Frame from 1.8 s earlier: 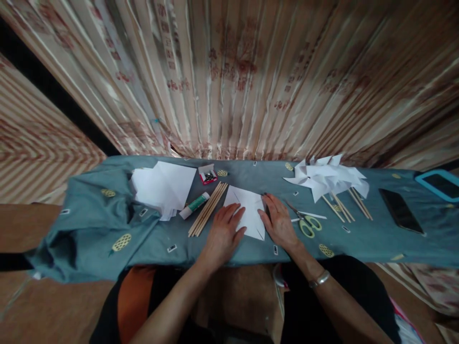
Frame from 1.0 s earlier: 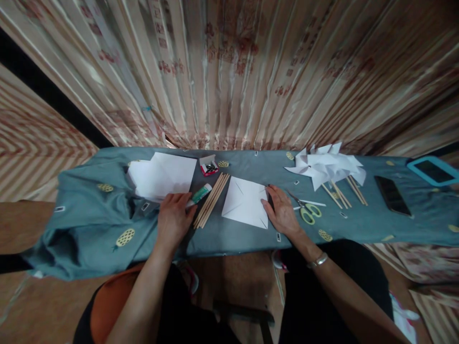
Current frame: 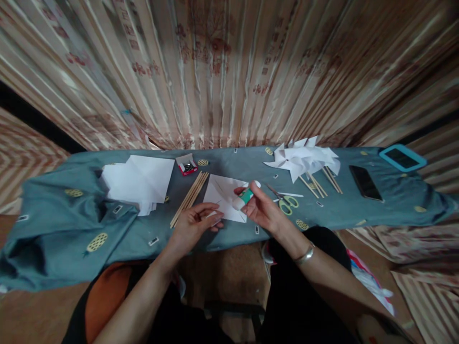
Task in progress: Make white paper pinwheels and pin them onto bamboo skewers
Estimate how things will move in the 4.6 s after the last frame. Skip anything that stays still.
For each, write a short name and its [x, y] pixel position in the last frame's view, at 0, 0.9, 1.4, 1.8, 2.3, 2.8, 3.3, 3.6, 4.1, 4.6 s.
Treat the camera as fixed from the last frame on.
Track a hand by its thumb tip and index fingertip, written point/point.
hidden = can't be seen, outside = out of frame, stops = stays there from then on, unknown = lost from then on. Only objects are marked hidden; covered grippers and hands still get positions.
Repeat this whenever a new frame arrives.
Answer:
green and white glue stick: [247, 196] [254, 187] [251, 187] [245, 185] [238, 187] [238, 185] [235, 184] [233, 185] [231, 187] [230, 188]
translucent glue stick cap: [211, 216] [181, 206] [167, 201] stops
left hand: [225, 214]/[220, 208] [186, 195]/[189, 182] [234, 216]/[236, 205] stops
right hand: [246, 182]/[239, 191] [258, 178]/[255, 182] [253, 180]/[251, 183] [245, 184]/[246, 182] [236, 187]/[239, 187] [231, 188]/[234, 185] [227, 191]/[230, 186] [226, 191]/[229, 187] [223, 194]/[226, 189] [223, 196]/[226, 192]

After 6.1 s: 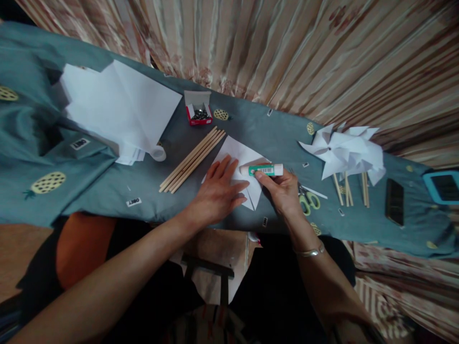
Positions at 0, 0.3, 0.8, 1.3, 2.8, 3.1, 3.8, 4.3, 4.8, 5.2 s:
green and white glue stick: [262, 170] [263, 169] [263, 165] [254, 159] [253, 162] [252, 161] [280, 155] [296, 163] [283, 167] [269, 174]
translucent glue stick cap: [158, 153] [158, 153] [158, 153] [158, 153] [158, 153] [158, 153] [158, 153] [157, 152] [156, 152] [219, 178]
left hand: [242, 199]/[247, 186] [242, 199]/[248, 186] [241, 199]/[247, 186] [241, 198]/[246, 186] [242, 199]/[247, 186] [243, 199]/[247, 186] [242, 199]/[247, 186] [201, 165]/[207, 145] [163, 157]/[163, 145] [227, 186]/[229, 168]
right hand: [255, 174]/[257, 169] [258, 170]/[259, 170] [254, 169]/[256, 165] [243, 167]/[247, 164] [242, 170]/[247, 168] [241, 169]/[246, 166] [269, 159]/[270, 159] [296, 161]/[295, 161] [284, 165]/[283, 165] [271, 174]/[268, 172]

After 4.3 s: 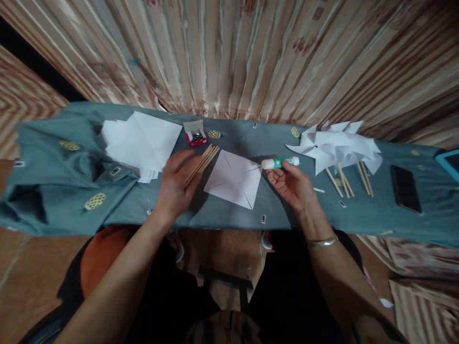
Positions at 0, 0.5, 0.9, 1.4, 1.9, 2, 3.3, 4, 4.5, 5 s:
green and white glue stick: [280, 163] [268, 168] [257, 176] [252, 181] [251, 181] [250, 182] [235, 190] [181, 171] stops
translucent glue stick cap: [168, 171] [167, 170] [215, 183] [223, 186] [224, 184] [224, 184] [216, 194] [168, 182] stops
left hand: [200, 175]/[203, 160] [172, 173]/[172, 165] [222, 189]/[223, 175] [228, 192]/[230, 181] [229, 192]/[229, 178] [229, 192]/[229, 178] [228, 195]/[228, 185] [189, 179]/[184, 167] [235, 203]/[236, 196] [236, 196]/[234, 198]
right hand: [279, 162]/[279, 162] [268, 166]/[268, 166] [258, 175]/[256, 174] [253, 186]/[252, 178] [252, 186]/[250, 178] [252, 186]/[250, 178] [243, 194]/[240, 186] [258, 181]/[253, 179] [256, 190]/[245, 188] [248, 196]/[246, 188]

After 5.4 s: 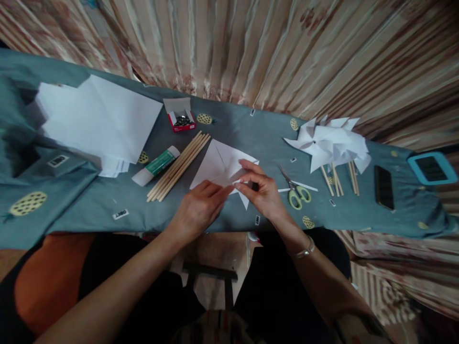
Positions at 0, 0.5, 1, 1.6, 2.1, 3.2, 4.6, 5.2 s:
white paper square with diagonal cuts: [225, 171] [224, 171] [223, 172] [223, 171] [223, 171] [226, 173] [235, 183] [229, 181]
left hand: [226, 199]/[232, 189] [225, 197]/[229, 195] [225, 197]/[229, 196] [225, 196]/[230, 195] [224, 196]/[229, 195] [222, 195]/[227, 192] [231, 213]/[230, 215] [232, 213]/[231, 214]
right hand: [235, 185]/[236, 185] [233, 182]/[234, 180] [232, 184]/[230, 183] [232, 183]/[228, 183] [231, 183]/[223, 177] [251, 165]/[247, 148] [257, 206]/[247, 196] [243, 197]/[243, 197]

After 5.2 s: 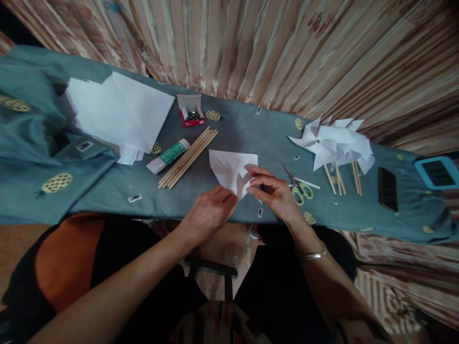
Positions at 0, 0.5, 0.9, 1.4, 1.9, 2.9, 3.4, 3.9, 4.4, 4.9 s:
right hand: [247, 189]/[247, 189] [244, 187]/[242, 188] [244, 186]/[243, 187] [244, 187]/[245, 187] [243, 186]/[244, 188] [242, 185]/[243, 187] [241, 186]/[230, 181] [241, 191]/[229, 181] [251, 166]/[248, 151] [255, 162]/[253, 155]

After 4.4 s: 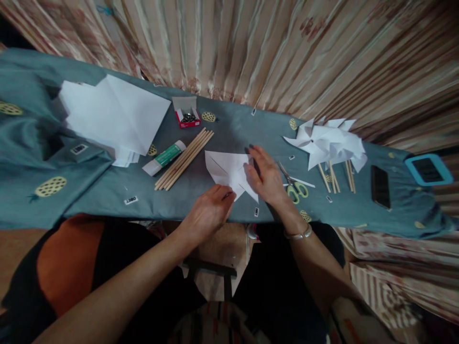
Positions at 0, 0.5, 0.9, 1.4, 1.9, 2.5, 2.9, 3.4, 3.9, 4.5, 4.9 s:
white paper square with diagonal cuts: [232, 174] [236, 175] [242, 177] [240, 179] [237, 178] stops
left hand: [232, 203]/[234, 202] [228, 203]/[234, 198] [218, 182]/[224, 179] [236, 207]/[234, 204] [231, 205]/[230, 206] [231, 205]/[230, 209] [230, 204]/[229, 209] [234, 207]/[233, 209] [232, 207]/[237, 204] stops
right hand: [247, 167]/[243, 152] [250, 163]/[249, 155] [264, 181]/[261, 175] [268, 193]/[263, 187] [261, 198]/[253, 188] [251, 194]/[246, 191] [256, 202]/[252, 194] [245, 190]/[246, 190] [240, 188]/[241, 189] stops

